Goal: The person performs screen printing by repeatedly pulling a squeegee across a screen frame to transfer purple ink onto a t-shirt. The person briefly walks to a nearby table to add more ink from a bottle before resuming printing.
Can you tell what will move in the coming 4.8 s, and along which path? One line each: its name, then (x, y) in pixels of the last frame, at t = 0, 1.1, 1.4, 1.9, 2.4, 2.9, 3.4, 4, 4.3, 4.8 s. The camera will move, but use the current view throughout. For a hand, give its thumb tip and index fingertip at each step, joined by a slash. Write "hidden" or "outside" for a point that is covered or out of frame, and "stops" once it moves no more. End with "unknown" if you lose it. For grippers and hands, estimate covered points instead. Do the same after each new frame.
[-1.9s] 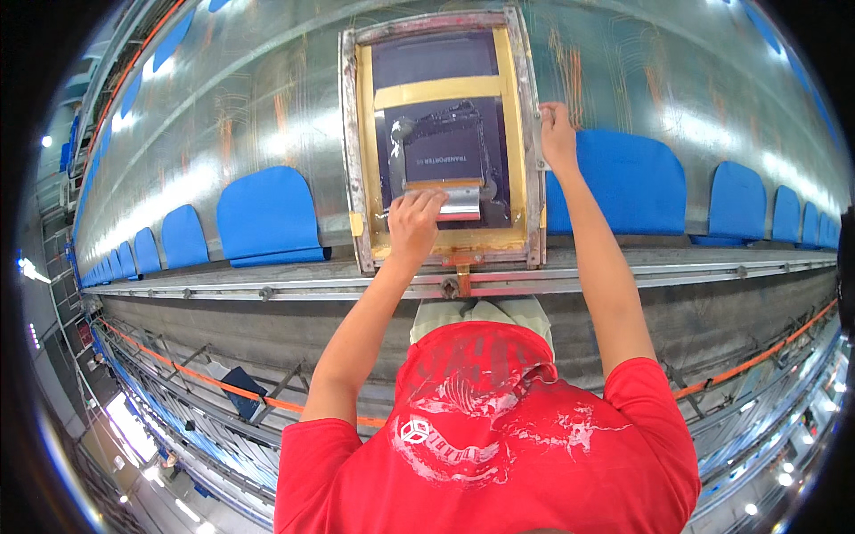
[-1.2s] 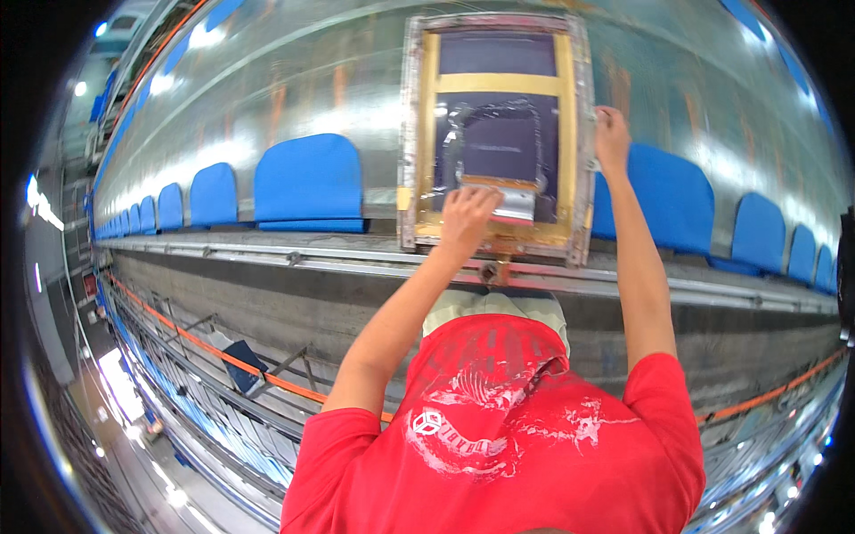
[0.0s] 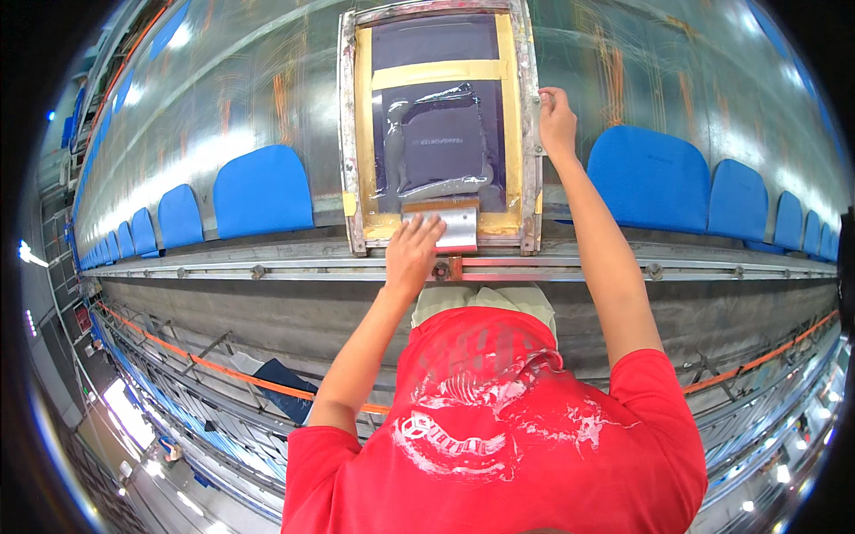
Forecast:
screen printing frame with purple mesh: (440, 124) (437, 120) (437, 119) (401, 105) (402, 106) (403, 104) (399, 102) (387, 97) (379, 102) (387, 102)
metal-handled squeegee: (441, 227) (439, 144) (437, 192) (409, 194) (401, 229) (397, 142) (391, 112) (396, 193) (384, 201) (374, 205)
left hand: (428, 245)/(441, 222) (418, 153)/(434, 140) (431, 207)/(437, 185) (402, 220)/(411, 189) (387, 251)/(402, 226) (374, 155)/(392, 140) (371, 124)/(389, 108) (382, 221)/(396, 189) (377, 224)/(386, 194) (359, 229)/(378, 204)
right hand: (544, 96)/(543, 93) (542, 95)/(542, 92) (546, 77)/(545, 75) (530, 70)/(529, 67) (532, 74)/(531, 71) (529, 77)/(528, 74) (526, 73)/(526, 71) (542, 46)/(540, 43) (534, 59)/(531, 56) (535, 69)/(534, 64)

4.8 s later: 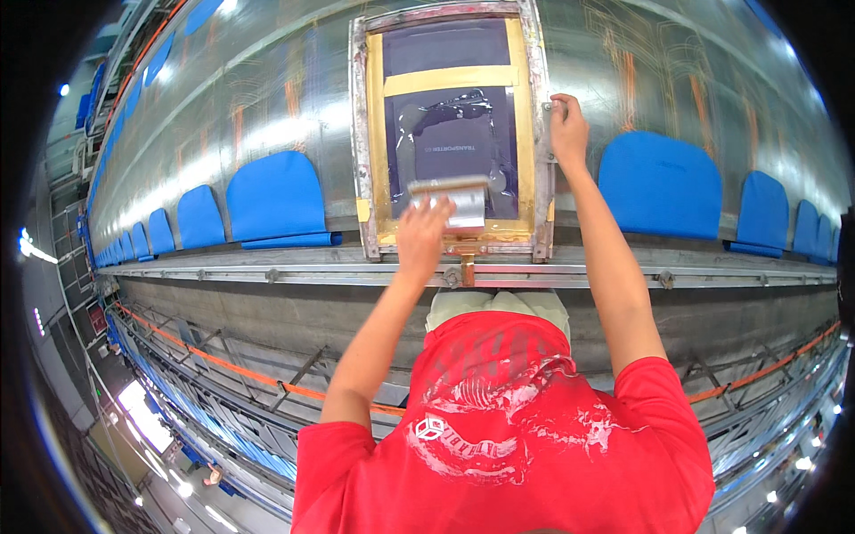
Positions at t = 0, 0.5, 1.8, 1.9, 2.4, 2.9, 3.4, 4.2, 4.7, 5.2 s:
screen printing frame with purple mesh: (452, 129) (448, 125) (306, 149) (305, 147) (315, 143) (312, 144) (318, 144) (220, 173) (231, 173) (232, 173)
metal-handled squeegee: (448, 206) (449, 179) (313, 223) (309, 228) (300, 178) (305, 201) (313, 189) (227, 226) (222, 207) (224, 218)
left hand: (435, 224)/(451, 204) (434, 186)/(451, 176) (309, 237)/(311, 216) (306, 243)/(307, 223) (291, 186)/(297, 174) (298, 206)/(305, 197) (304, 196)/(311, 186) (227, 241)/(226, 227) (219, 215)/(220, 204) (220, 219)/(222, 213)
right hand: (556, 102)/(555, 98) (556, 102)/(554, 98) (385, 102)/(387, 97) (385, 104)/(387, 98) (393, 105)/(397, 101) (391, 105)/(396, 102) (397, 101)/(402, 98) (256, 141)/(260, 136) (267, 139)/(271, 135) (268, 138)/(274, 135)

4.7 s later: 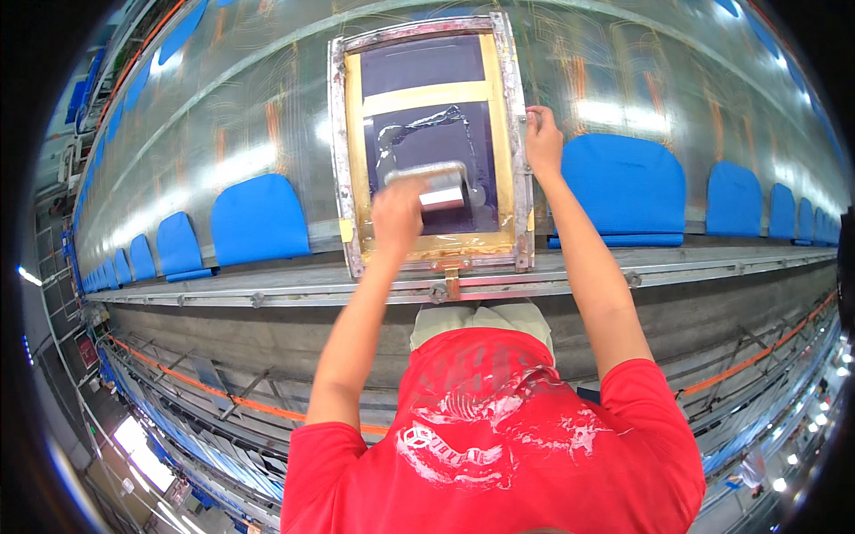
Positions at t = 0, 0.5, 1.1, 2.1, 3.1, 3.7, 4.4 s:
screen printing frame with purple mesh: (429, 144) (431, 144) (432, 143) (280, 173) (283, 174) (270, 174) (197, 206)
metal-handled squeegee: (426, 188) (433, 206) (436, 207) (286, 266) (272, 162) (264, 237) (204, 267)
left hand: (414, 201)/(426, 183) (418, 207)/(433, 196) (427, 212)/(437, 202) (281, 279)/(284, 262) (262, 173)/(269, 161) (260, 252)/(260, 235) (204, 280)/(202, 266)
right hand: (531, 114)/(531, 111) (532, 114)/(532, 112) (536, 110)/(536, 106) (346, 131)/(350, 126) (350, 133)/(354, 130) (319, 116)/(327, 111) (226, 174)/(230, 169)

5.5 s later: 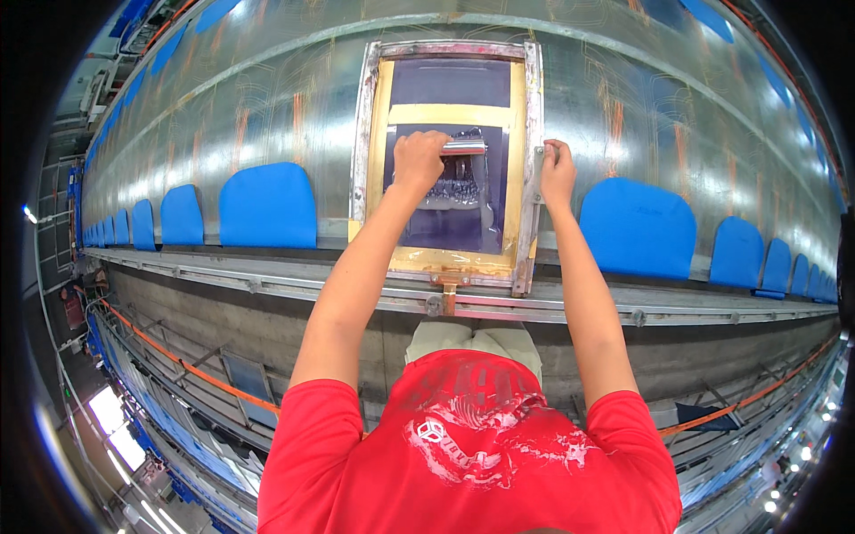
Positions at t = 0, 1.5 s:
screen printing frame with purple mesh: (448, 163) (394, 138)
metal-handled squeegee: (450, 146) (377, 232)
left hand: (433, 155)/(447, 146) (364, 245)/(379, 228)
right hand: (548, 148)/(547, 145) (498, 109)/(499, 108)

